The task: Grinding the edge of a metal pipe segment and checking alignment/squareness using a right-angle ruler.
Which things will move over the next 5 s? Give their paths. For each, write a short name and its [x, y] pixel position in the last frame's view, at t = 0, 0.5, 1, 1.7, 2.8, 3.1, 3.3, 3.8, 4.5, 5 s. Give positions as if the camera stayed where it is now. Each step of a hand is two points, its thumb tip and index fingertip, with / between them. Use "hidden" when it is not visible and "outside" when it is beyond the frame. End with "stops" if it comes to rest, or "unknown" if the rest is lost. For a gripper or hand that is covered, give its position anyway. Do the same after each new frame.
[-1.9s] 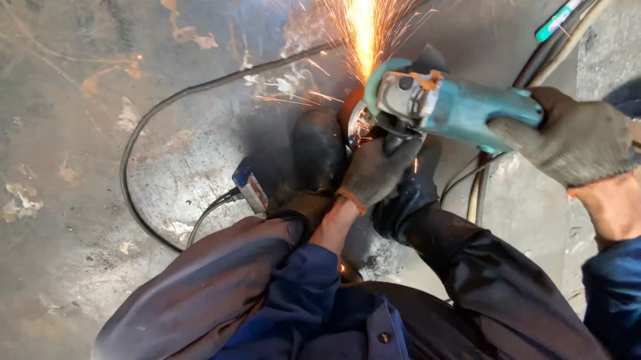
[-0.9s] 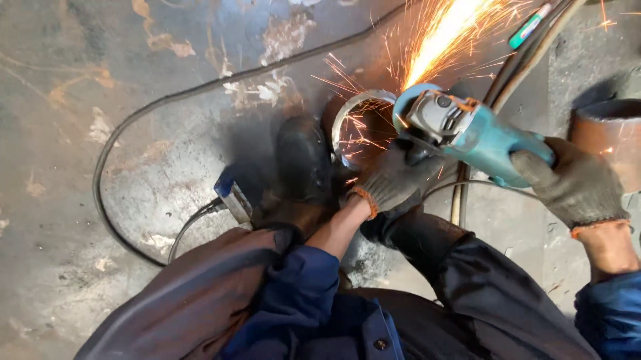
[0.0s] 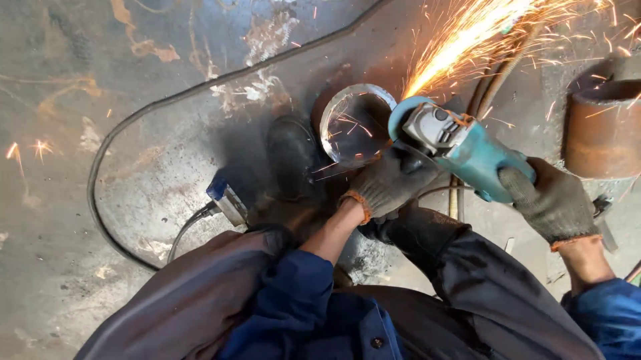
teal angle grinder: [464, 148] [460, 157] [454, 135] [458, 139] [418, 116] [430, 103] [412, 124] [428, 108] [414, 118] [427, 96]
left hand: [434, 171]/[423, 152] [431, 177]/[419, 165] [429, 163]/[423, 144] [426, 167]/[414, 163] [394, 156]/[390, 170] [402, 152]/[394, 152] [392, 166]/[392, 174] [399, 159]/[397, 155] [394, 157]/[392, 163] [401, 151]/[396, 153]
right hand: [500, 168]/[516, 161] [497, 172]/[507, 169] [492, 159]/[507, 152] [497, 156]/[512, 150] [465, 122]/[503, 85] [476, 115]/[499, 84] [463, 132]/[486, 89] [466, 126]/[491, 89] [469, 125]/[482, 84] [466, 110]/[489, 72]

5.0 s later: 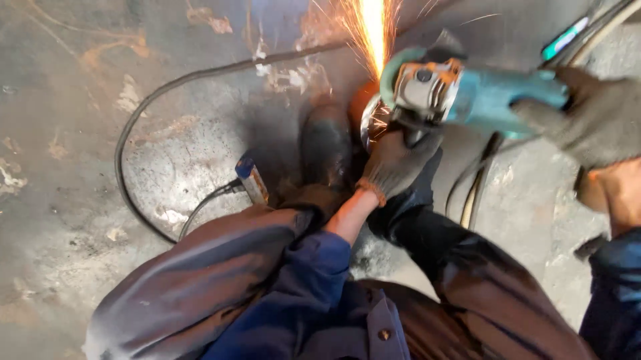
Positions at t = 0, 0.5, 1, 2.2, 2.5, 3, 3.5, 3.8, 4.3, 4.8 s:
teal angle grinder: [471, 96] [453, 119] [455, 117] [473, 94] [467, 107] [475, 101] [500, 111] [494, 108] [494, 97] [479, 107]
left hand: [436, 146]/[426, 150] [432, 160]/[426, 158] [429, 160]/[415, 169] [435, 145]/[426, 147] [438, 148]/[431, 150] [441, 145]/[430, 154] [462, 138]/[443, 139] [455, 134]/[443, 136] [456, 130]/[432, 140] [451, 137]/[436, 154]
right hand: [511, 112]/[535, 83] [507, 125]/[523, 92] [500, 133]/[519, 101] [516, 112]/[538, 82] [508, 123]/[537, 88] [522, 108]/[548, 85] [539, 127]/[565, 120] [533, 124]/[559, 118] [535, 117]/[561, 108] [526, 119]/[560, 102]

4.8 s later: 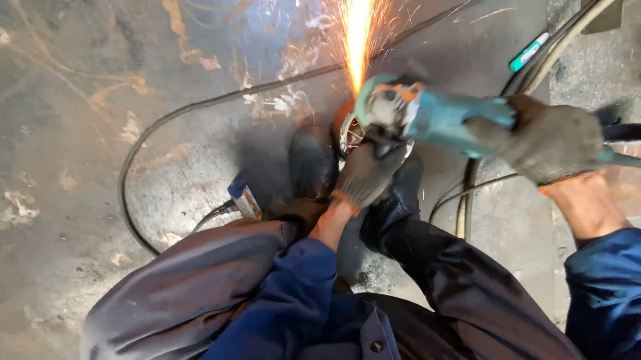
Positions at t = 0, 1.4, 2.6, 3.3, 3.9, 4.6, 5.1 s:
teal angle grinder: [434, 117] [441, 126] [484, 203] [466, 199] [454, 166] [458, 158] [450, 155]
steel pipe segment with shiny ground rim: [368, 135] [368, 135] [394, 140] [363, 144] stops
left hand: [409, 147]/[400, 164] [407, 157]/[394, 171] [389, 113]/[375, 91] [438, 206]/[417, 203] [417, 172]/[396, 175] [417, 169]/[397, 166] [413, 166]/[392, 165]
right hand: [477, 125]/[512, 107] [479, 148]/[506, 132] [520, 234]/[507, 245] [491, 238]/[507, 227] [487, 198]/[507, 177] [488, 197]/[514, 173] [481, 192]/[512, 167]

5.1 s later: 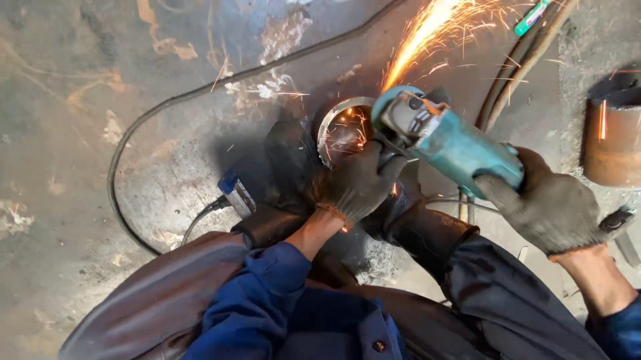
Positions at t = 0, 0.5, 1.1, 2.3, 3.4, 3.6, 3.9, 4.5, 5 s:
teal angle grinder: [447, 142] [447, 131] [433, 129] [418, 124] [418, 121] [418, 120] [425, 124] [422, 123] [407, 125]
left hand: [406, 158]/[385, 156] [404, 156]/[384, 150] [393, 152]/[376, 144] [386, 153]/[371, 143] [387, 154]/[369, 142] [386, 153]/[374, 142] [392, 150]/[376, 141] [390, 149]/[376, 143] [379, 157]/[369, 147]
right hand: [481, 180]/[514, 150] [478, 176]/[513, 140] [468, 166]/[507, 125] [457, 157]/[492, 113] [455, 149]/[484, 101] [460, 148]/[491, 99] [467, 154]/[482, 122] [462, 149]/[494, 118] [449, 152]/[478, 111]

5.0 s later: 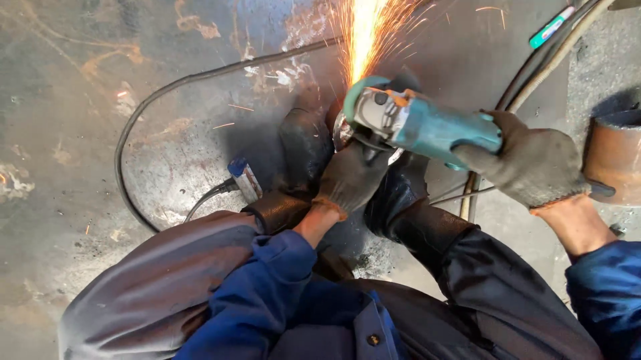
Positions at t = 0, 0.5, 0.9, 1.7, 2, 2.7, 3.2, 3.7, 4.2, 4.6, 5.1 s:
teal angle grinder: [423, 124] [413, 130] [409, 127] [409, 135] [462, 115] [427, 115] [431, 117] [444, 122] [442, 120] [436, 116] [426, 120]
left hand: [395, 150]/[384, 142] [386, 155]/[376, 153] [382, 153]/[375, 149] [383, 162]/[373, 153] [424, 143]/[409, 144] [399, 142]/[392, 139] [402, 140]/[394, 136] [414, 146]/[403, 150] [410, 145]/[405, 148] [409, 141]/[395, 139] [402, 144]/[396, 141]
right hand: [461, 152]/[490, 118] [455, 147]/[479, 105] [453, 140]/[467, 106] [451, 150]/[475, 96] [501, 138]/[526, 117] [469, 137]/[503, 104] [478, 144]/[497, 120] [486, 147]/[515, 129] [483, 142]/[511, 125] [479, 136]/[506, 117] [471, 140]/[505, 114]

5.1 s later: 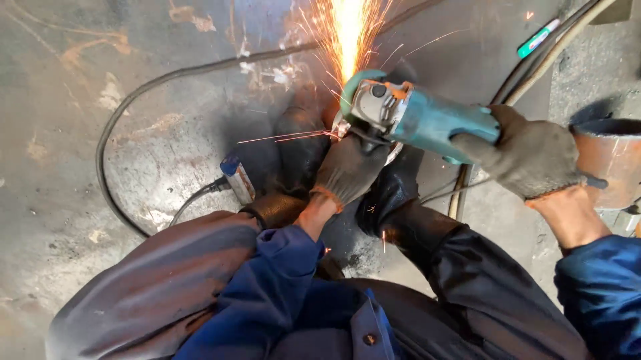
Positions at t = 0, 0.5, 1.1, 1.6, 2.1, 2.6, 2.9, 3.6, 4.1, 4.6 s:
teal angle grinder: [419, 119] [419, 120] [432, 111] [462, 142] [462, 135] [462, 152] [458, 149] [459, 149] [452, 142] [450, 133]
left hand: [396, 143]/[388, 139] [394, 150]/[387, 143] [400, 142]/[389, 139] [423, 159]/[406, 164] [421, 154]/[404, 153] [433, 173]/[415, 169] [427, 162]/[411, 165] [427, 165]/[410, 176] [421, 159]/[410, 164] [418, 154]/[408, 159]
right hand: [463, 140]/[495, 115] [463, 138]/[488, 109] [467, 139]/[499, 105] [495, 168]/[517, 151] [495, 161]/[518, 146] [495, 183]/[513, 172] [493, 176]/[509, 171] [493, 175]/[511, 167] [490, 164]/[511, 153] [488, 156]/[512, 146]

